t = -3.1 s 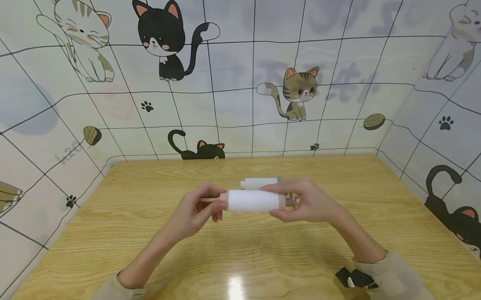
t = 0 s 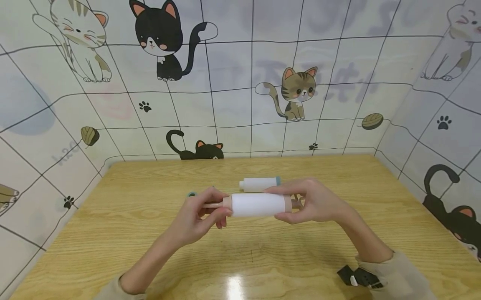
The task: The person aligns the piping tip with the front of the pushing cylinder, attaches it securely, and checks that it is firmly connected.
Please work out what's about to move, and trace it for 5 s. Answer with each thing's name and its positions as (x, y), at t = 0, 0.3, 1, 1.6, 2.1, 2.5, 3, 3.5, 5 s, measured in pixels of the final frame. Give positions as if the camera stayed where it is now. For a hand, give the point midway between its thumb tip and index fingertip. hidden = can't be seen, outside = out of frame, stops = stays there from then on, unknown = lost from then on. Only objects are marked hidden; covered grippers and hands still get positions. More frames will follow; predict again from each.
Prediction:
white piping syringe with pink ends: (259, 205) (260, 204) (263, 205) (263, 208) (264, 214) (264, 219) stops
left hand: (233, 209) (234, 209) (240, 210) (242, 212) (245, 218) (245, 222) (245, 224) (244, 221) (229, 198)
right hand: (276, 207) (276, 206) (282, 209) (284, 211) (284, 218) (286, 223) (284, 225) (283, 218) (280, 188)

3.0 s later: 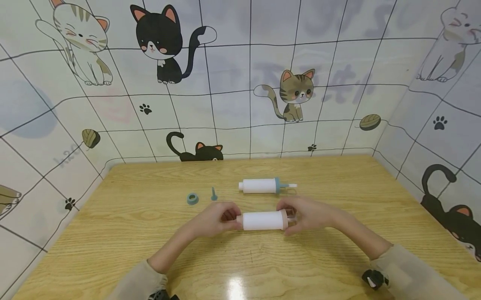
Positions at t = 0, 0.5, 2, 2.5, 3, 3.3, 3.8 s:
left hand: (244, 224) (244, 222) (229, 199) (218, 192) (206, 190) (200, 189) (195, 193)
right hand: (284, 225) (282, 218) (279, 189) (269, 183) (256, 180) (247, 179) (236, 182)

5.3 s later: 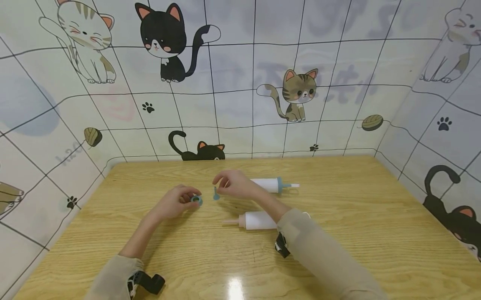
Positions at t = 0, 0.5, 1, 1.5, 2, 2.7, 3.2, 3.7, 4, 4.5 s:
teal screw ring: (197, 200) (196, 201) (196, 201) (198, 197) (202, 192) (212, 190) (223, 190) (235, 189) (241, 188) (247, 189)
teal piping tip: (216, 194) (216, 195) (218, 193) (224, 189) (231, 187) (239, 183) (245, 184) (253, 187) (256, 189) (258, 191)
left hand: (202, 200) (202, 201) (202, 202) (203, 198) (207, 194) (217, 192) (227, 192) (238, 192) (244, 191) (250, 192)
right hand: (218, 188) (217, 190) (219, 187) (221, 182) (225, 181) (237, 184) (247, 189) (255, 192) (258, 193) (258, 195)

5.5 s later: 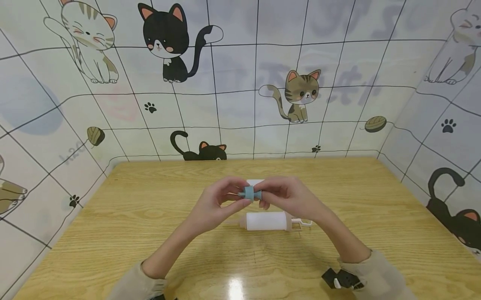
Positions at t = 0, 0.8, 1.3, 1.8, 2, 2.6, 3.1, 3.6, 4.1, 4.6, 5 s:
teal piping tip: (253, 195) (243, 194) (240, 194) (240, 198) (239, 199) (239, 198) (239, 198) (238, 197) stops
right hand: (260, 196) (260, 195) (259, 194) (259, 194) (259, 194) (258, 196) (258, 195) (260, 194) (267, 186) (273, 180) (277, 173)

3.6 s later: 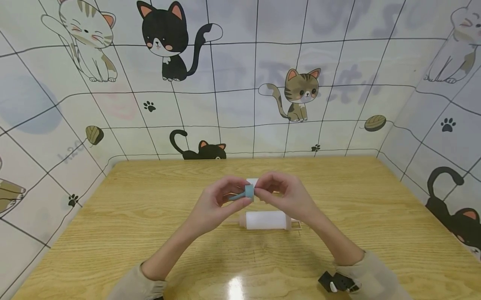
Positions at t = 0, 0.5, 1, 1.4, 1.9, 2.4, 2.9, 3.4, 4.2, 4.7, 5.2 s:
white syringe cylinder with teal end: (254, 182) (254, 182) (254, 182) (254, 182) (254, 182) (265, 186) (266, 190) (267, 192) (274, 178) (276, 173) (281, 177)
right hand: (259, 192) (267, 185) (272, 179) (276, 172) (279, 171) (279, 178) (280, 185) (280, 193) (287, 178) (290, 175) (296, 180)

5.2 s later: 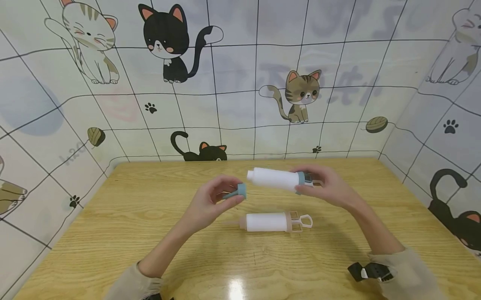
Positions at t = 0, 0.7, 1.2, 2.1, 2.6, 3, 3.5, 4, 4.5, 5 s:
white syringe cylinder with teal end: (278, 179) (275, 190) (272, 194) stops
teal piping tip: (232, 194) (226, 195) stops
right hand: (297, 182) (296, 191) (293, 193) stops

